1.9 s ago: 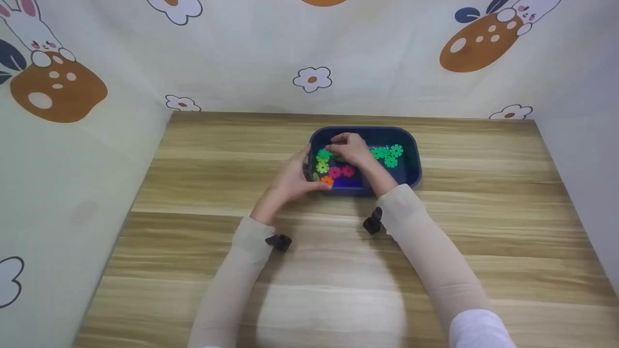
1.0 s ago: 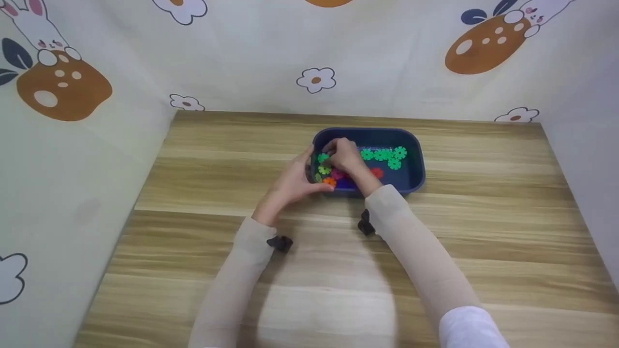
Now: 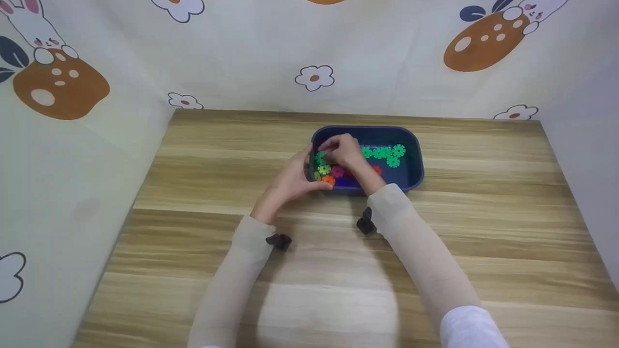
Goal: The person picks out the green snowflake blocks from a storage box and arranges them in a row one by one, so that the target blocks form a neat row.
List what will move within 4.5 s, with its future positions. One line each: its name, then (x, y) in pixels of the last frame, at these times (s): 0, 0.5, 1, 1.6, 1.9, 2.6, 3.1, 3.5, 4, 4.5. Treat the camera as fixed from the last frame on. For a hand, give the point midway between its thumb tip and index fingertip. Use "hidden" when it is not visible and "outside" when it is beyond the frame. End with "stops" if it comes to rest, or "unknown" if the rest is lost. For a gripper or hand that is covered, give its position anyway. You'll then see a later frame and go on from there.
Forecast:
green snowflake block: (321, 157) (323, 155) (329, 148) (343, 139) (354, 130) (381, 117) (403, 112) (415, 114) (422, 119) (428, 123)
left hand: (317, 166) (317, 166) (311, 158) (309, 158) stops
right hand: (320, 156) (322, 152) (327, 147) (341, 137) (353, 128) (381, 116) (403, 112) (415, 113) (422, 118) (427, 123)

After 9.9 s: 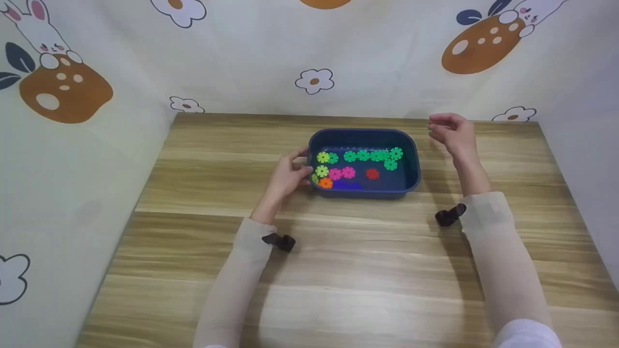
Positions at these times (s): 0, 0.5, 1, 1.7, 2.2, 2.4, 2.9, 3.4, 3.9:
right hand: (427, 125) (415, 123) (398, 124) (368, 134) (351, 140) (345, 142) (331, 147) (333, 158) (332, 160)

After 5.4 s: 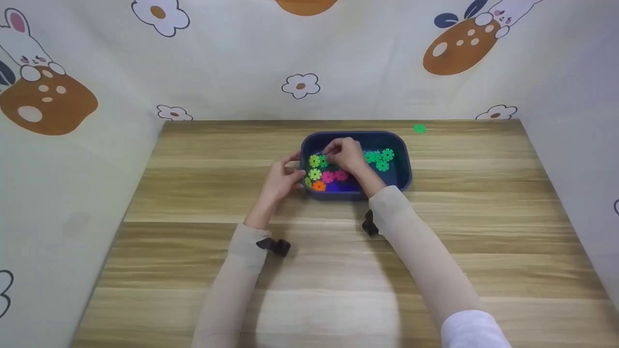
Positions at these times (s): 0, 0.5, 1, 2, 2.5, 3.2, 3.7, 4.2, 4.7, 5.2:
green snowflake block: (323, 160) (324, 158) (327, 154) (341, 137) (356, 129) (377, 122) (393, 119) (410, 120) (421, 126) (425, 129)
right hand: (322, 158) (324, 156) (327, 150) (341, 135) (356, 126) (378, 120) (394, 118) (411, 120) (424, 126) (427, 130)

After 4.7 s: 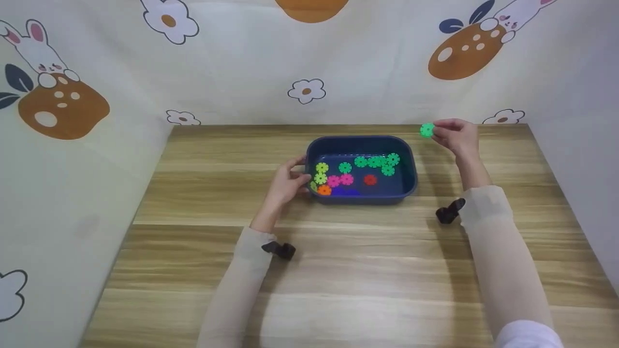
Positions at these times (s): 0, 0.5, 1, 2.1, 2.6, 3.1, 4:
green snowflake block: (427, 130) (431, 133) (431, 137) (429, 143) stops
right hand: (430, 130) (433, 135) (433, 139) (431, 144) (433, 144) (432, 142) (426, 134)

